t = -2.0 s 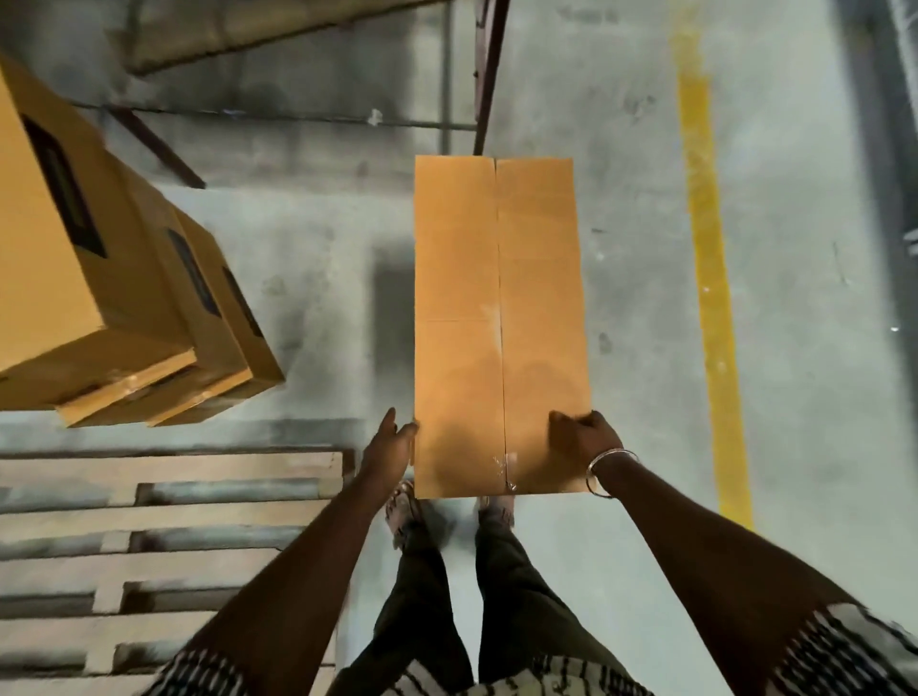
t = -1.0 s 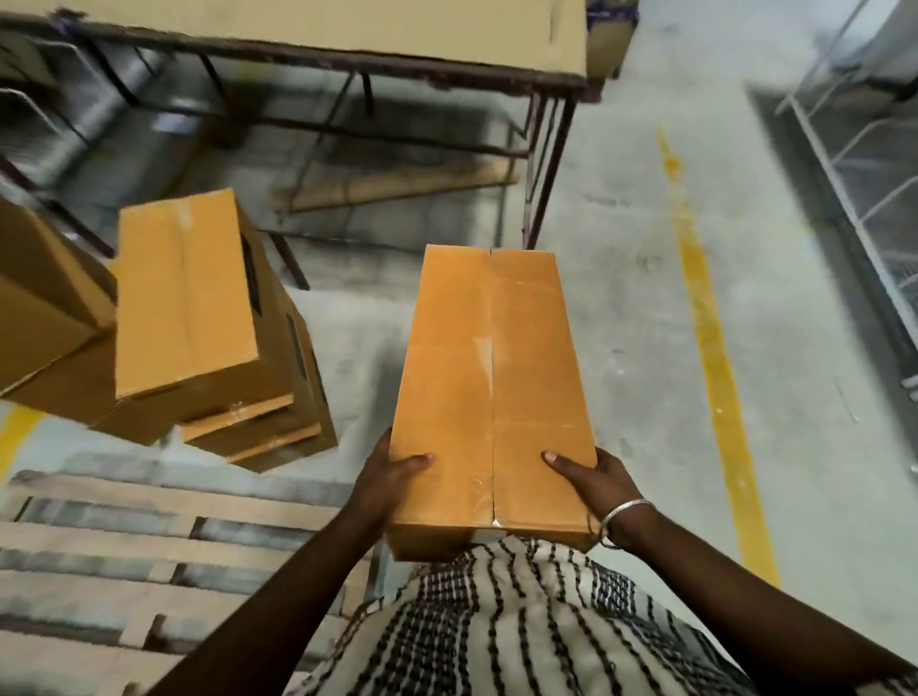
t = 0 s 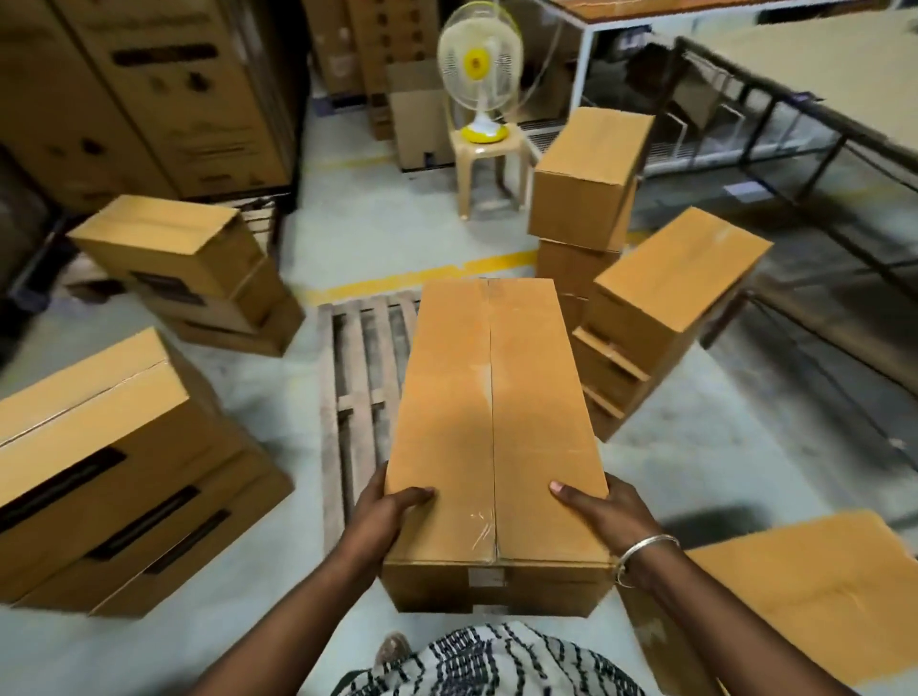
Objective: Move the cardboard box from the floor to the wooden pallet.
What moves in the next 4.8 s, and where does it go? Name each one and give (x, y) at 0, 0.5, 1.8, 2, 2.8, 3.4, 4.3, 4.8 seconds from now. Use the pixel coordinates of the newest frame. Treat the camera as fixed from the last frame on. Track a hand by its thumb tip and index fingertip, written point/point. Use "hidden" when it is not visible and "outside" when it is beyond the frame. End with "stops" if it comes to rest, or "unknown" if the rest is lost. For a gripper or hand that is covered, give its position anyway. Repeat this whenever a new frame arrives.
long cardboard box with short tape strips: (493, 431) (290, 395) (282, 254) (260, 240) (308, 299) (309, 309) stops
left hand: (433, 489)/(413, 461) (255, 457)/(247, 445) (253, 280)/(251, 290) (247, 273)/(248, 287) (308, 348)/(298, 339) (309, 356)/(303, 357) stops
right hand: (550, 486)/(565, 483) (362, 429)/(385, 421) (319, 260)/(339, 274) (290, 253)/(321, 274) (341, 328)/(364, 331) (344, 342)/(360, 339) (342, 347)/(362, 343) (354, 350)/(369, 346)

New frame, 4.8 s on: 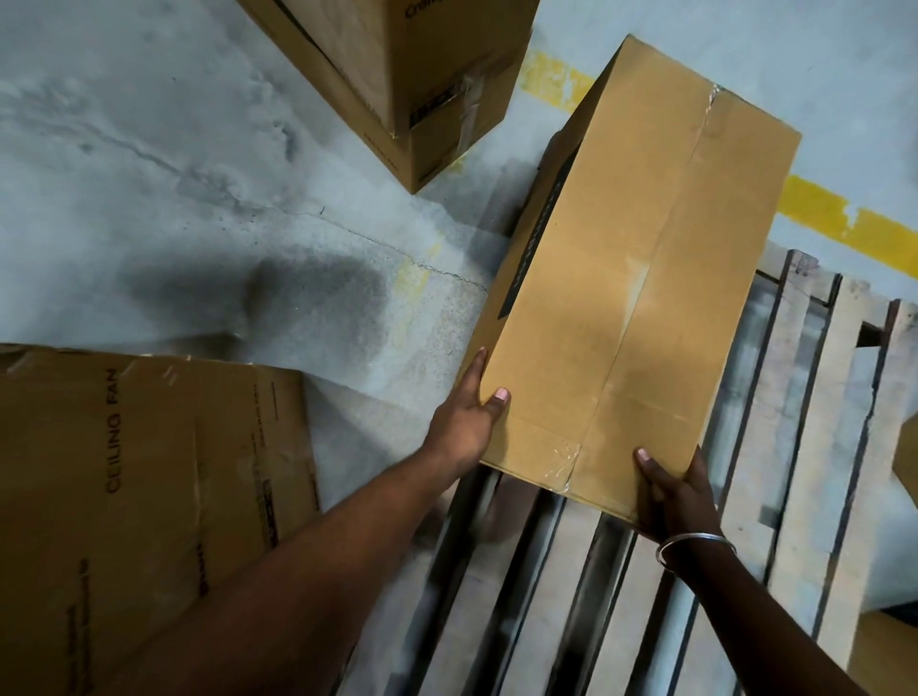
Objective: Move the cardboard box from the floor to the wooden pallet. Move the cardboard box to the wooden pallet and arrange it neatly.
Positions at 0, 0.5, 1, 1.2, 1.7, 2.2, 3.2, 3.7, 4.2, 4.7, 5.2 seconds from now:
long cardboard box with short tape strips: (631, 280) (635, 286) (634, 282) (633, 279) (603, 297) stops
left hand: (506, 386)/(484, 343) (511, 396)/(489, 353) (497, 392)/(480, 353) (500, 394)/(480, 358) (589, 596)/(537, 502) unknown
right hand: (640, 442)/(665, 425) (648, 443)/(675, 429) (639, 455)/(670, 432) (634, 453)/(662, 445) outside/(677, 681) unknown

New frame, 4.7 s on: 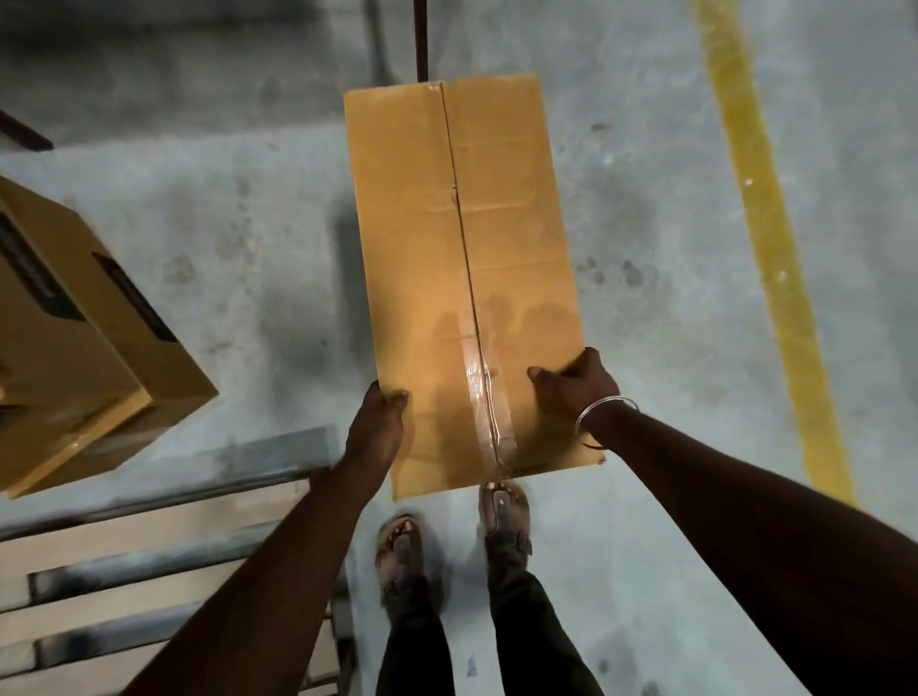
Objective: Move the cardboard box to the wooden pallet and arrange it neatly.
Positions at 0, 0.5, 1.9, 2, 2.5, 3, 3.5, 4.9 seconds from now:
long cardboard box with taped seam: (470, 284) (474, 272) hidden hidden outside outside outside outside
left hand: (405, 391)/(394, 384) (395, 379)/(387, 365) unknown

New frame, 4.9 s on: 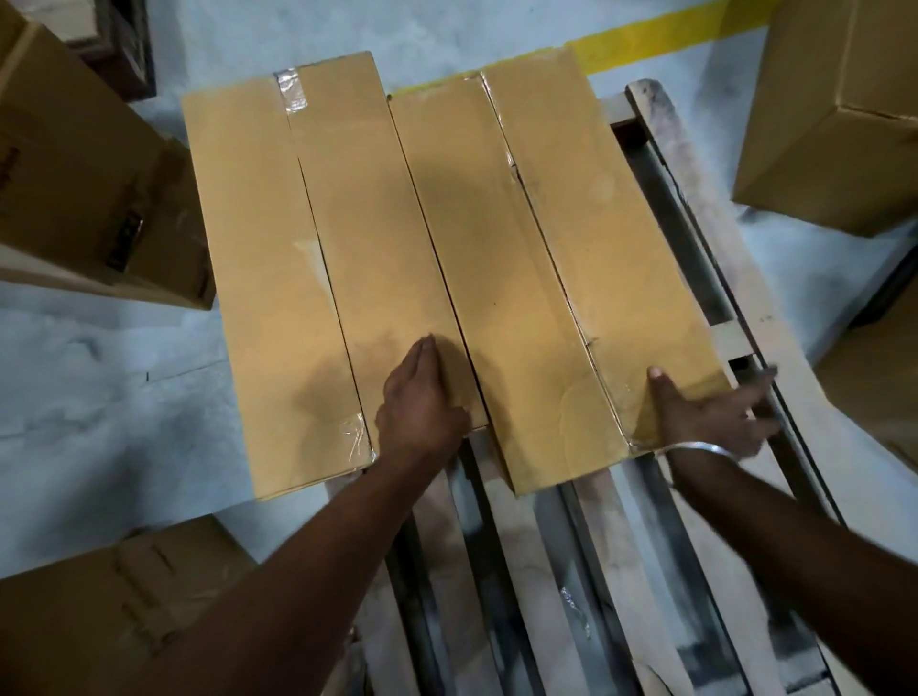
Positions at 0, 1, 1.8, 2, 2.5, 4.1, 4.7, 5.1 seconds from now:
long cardboard box with taped seam: (552, 273) (541, 223) (538, 221) (533, 216) (529, 215) (506, 248) stops
left hand: (472, 415)/(434, 336) (468, 416)/(459, 341) (505, 412)/(455, 339) (511, 418)/(463, 340) (509, 437)/(461, 341) (527, 495)/(482, 403) unknown
right hand: (645, 373)/(754, 370) (593, 353)/(638, 362) (573, 356)/(630, 364) (561, 369)/(621, 372) (563, 379)/(632, 375) (642, 533)/(651, 550) unknown

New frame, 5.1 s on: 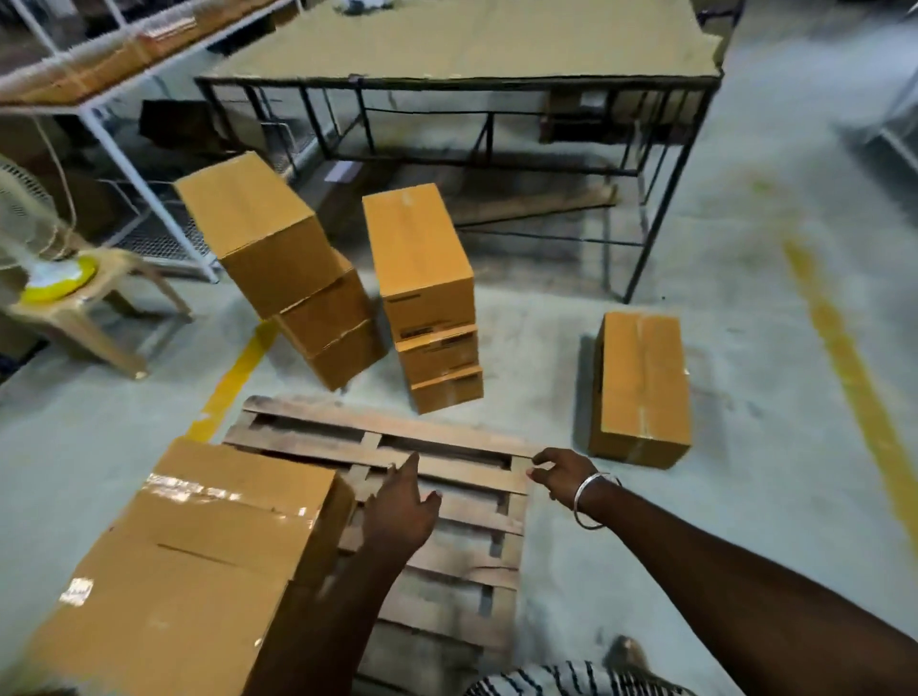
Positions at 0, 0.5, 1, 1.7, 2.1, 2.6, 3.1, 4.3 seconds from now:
long cardboard box with white tag: (641, 385) (641, 385) (641, 385) (641, 385) (638, 375) (660, 367) (675, 261) (322, 324)
left hand: (437, 487)/(412, 450) (635, 435)/(604, 402) (648, 373)/(628, 359) (614, 402)/(598, 398) (617, 407)/(616, 407) (631, 346)/(630, 349) (673, 224)/(664, 234) (295, 346)/(294, 357)
right hand: (525, 474)/(531, 468) (716, 421)/(713, 423) (709, 377)/(710, 381) (671, 403)/(686, 401) (665, 409)/(680, 416) (708, 360)/(722, 369) (756, 234)/(760, 246) (363, 260)/(373, 261)

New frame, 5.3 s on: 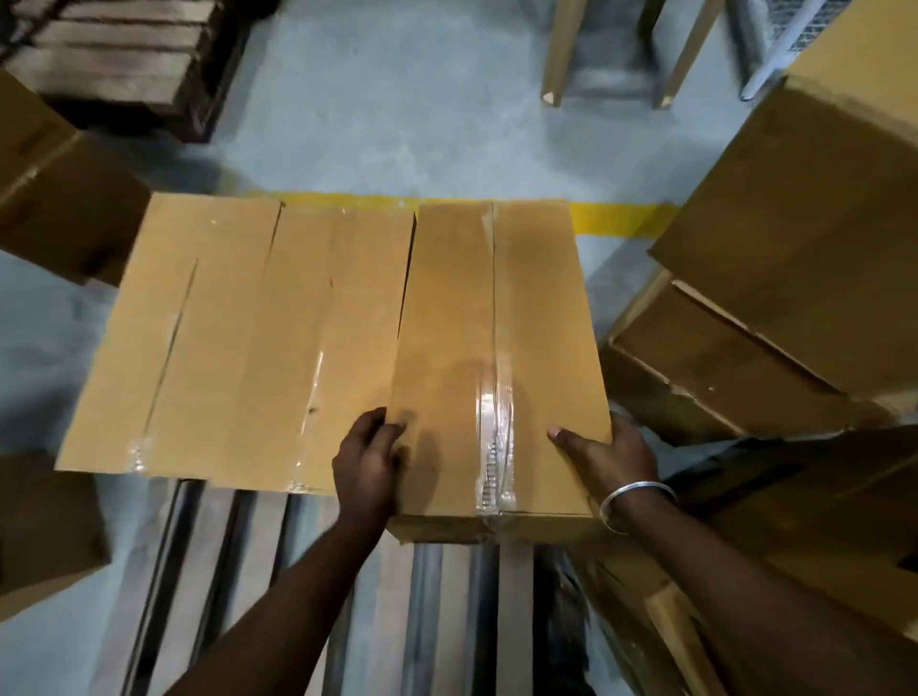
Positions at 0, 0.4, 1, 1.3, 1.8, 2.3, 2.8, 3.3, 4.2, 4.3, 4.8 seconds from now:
long cardboard box with white tag: (496, 362) (478, 344) (474, 340) (475, 345) (474, 346) (469, 342) (471, 347) (476, 369) stops
left hand: (399, 423)/(404, 413) (408, 412)/(406, 415) (382, 445)/(387, 423) (385, 442)/(386, 429) (381, 479)/(344, 443) (377, 491)/(380, 482) (362, 498)/(375, 495) outside unknown
right hand: (548, 423)/(582, 412) (521, 434)/(547, 409) (515, 438)/(543, 406) (514, 448)/(542, 416) (503, 455)/(557, 430) (487, 480)/(551, 432) (501, 497)/(549, 461) outside unknown

